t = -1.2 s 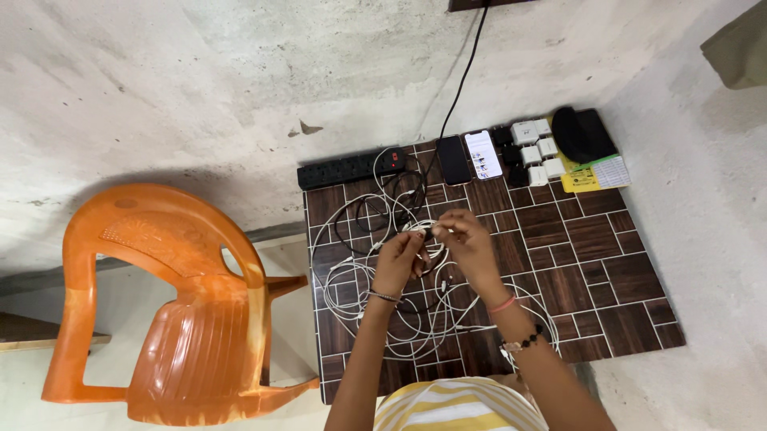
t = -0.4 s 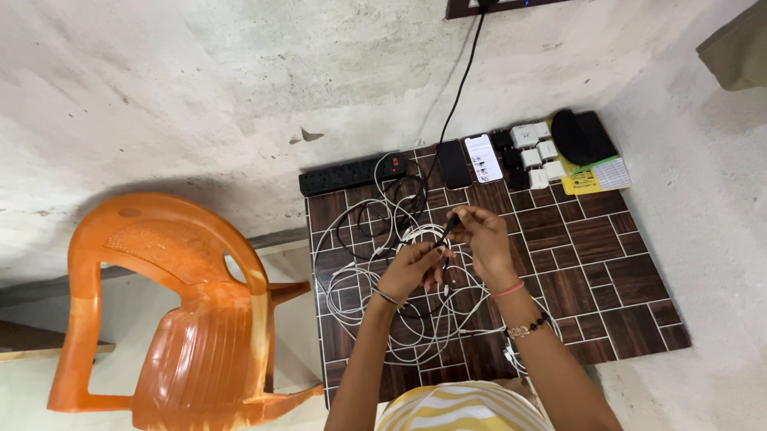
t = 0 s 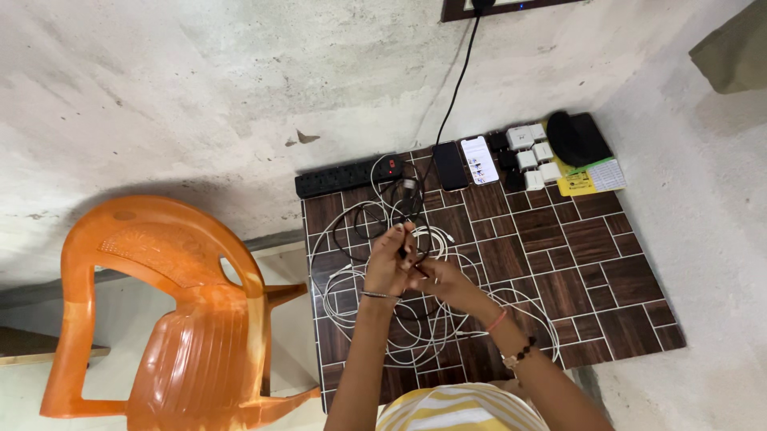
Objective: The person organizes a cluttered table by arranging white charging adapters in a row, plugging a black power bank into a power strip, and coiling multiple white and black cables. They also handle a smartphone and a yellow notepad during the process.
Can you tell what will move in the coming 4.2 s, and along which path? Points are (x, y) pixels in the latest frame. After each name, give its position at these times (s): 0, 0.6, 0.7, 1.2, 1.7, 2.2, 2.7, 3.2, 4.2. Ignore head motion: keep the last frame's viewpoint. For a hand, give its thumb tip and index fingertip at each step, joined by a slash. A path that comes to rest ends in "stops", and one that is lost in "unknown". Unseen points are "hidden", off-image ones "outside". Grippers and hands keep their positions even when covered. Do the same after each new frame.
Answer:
black USB cable: (411, 260) (416, 252) (416, 251) (416, 252) (404, 247) (393, 252) (393, 244) (388, 245) (403, 247)
left hand: (398, 228)/(412, 230) (397, 238)/(417, 246) (402, 242)/(419, 249) (407, 245)/(412, 261) (346, 212)/(358, 229) (361, 215)/(379, 220) (354, 219)/(384, 210) (350, 216)/(372, 206) (387, 221)/(412, 242)
right hand: (415, 277)/(408, 264) (421, 255)/(422, 251) (422, 255)/(427, 254) (424, 253)/(427, 254) (445, 249)/(444, 249) (414, 260)/(410, 259) (412, 245)/(419, 236) (409, 262)/(406, 253) (412, 234)/(404, 220)

